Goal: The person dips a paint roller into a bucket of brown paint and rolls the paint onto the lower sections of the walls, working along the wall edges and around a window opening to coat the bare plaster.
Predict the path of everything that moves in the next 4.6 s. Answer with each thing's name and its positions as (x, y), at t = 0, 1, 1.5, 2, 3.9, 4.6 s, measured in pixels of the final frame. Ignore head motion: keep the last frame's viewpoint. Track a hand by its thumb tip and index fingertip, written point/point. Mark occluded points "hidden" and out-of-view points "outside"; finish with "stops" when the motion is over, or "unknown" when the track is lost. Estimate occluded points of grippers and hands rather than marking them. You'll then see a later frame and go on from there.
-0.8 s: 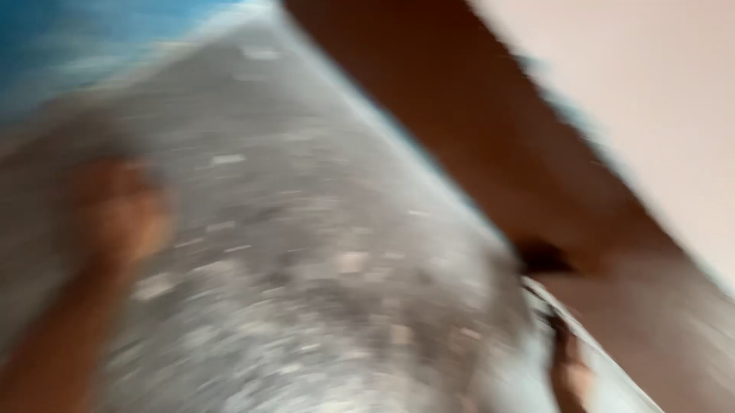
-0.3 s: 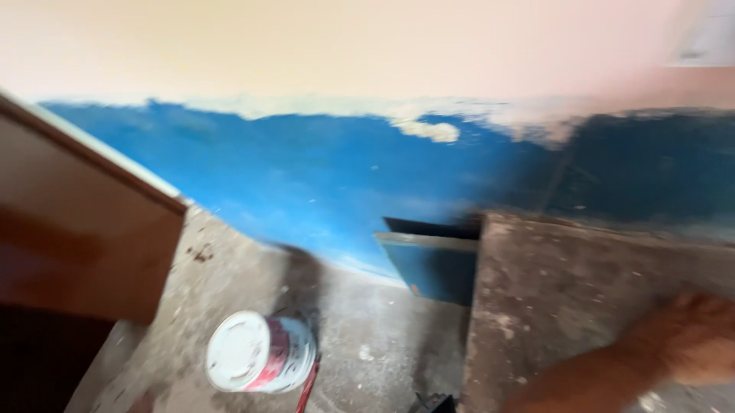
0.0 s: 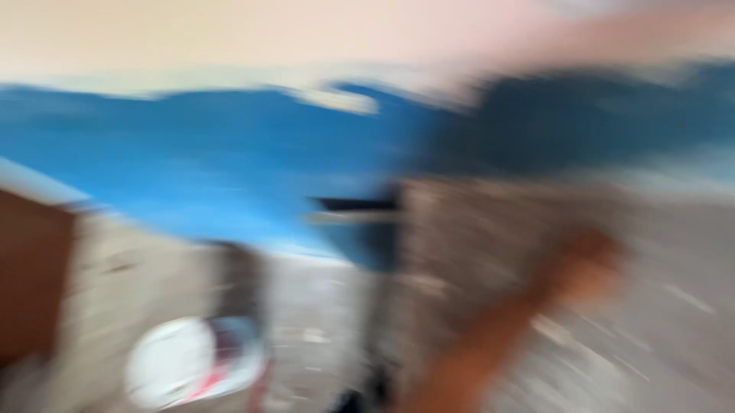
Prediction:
small paint roller with black handle: hidden outside (690, 230) (681, 168) outside (714, 183)
left hand: (597, 261)/(591, 240) (476, 205)/(475, 194) (494, 206)/(496, 191) (492, 210)/(494, 194) (455, 220)/(456, 211) (496, 219)/(498, 202)
right hand: (540, 289)/(555, 275) outside (660, 293)/(688, 292) (639, 225)/(664, 231) outside (670, 243)/(693, 247)

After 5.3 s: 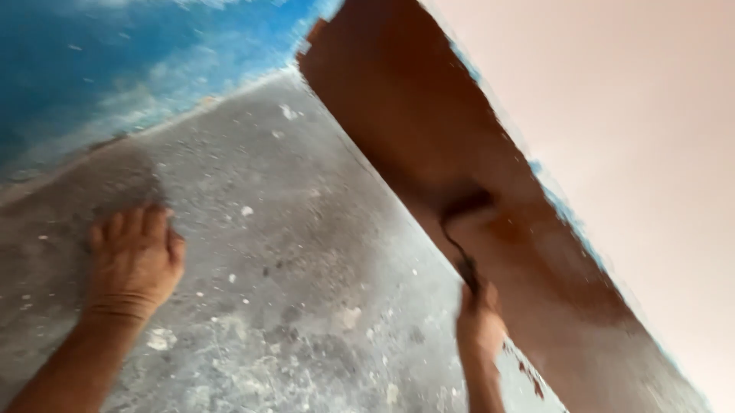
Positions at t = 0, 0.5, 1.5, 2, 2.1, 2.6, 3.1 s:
small paint roller with black handle: (466, 206) (553, 302) (371, 43) (581, 303) (619, 344) (621, 342) (559, 264)
left hand: (173, 233)/(161, 210) (166, 227)/(152, 203) (174, 246)/(160, 225) unknown
right hand: (464, 287)/(479, 274) (525, 362)/(537, 350) (381, 135)/(401, 124) (581, 393)/(596, 382) outside outside (565, 352)/(575, 342)

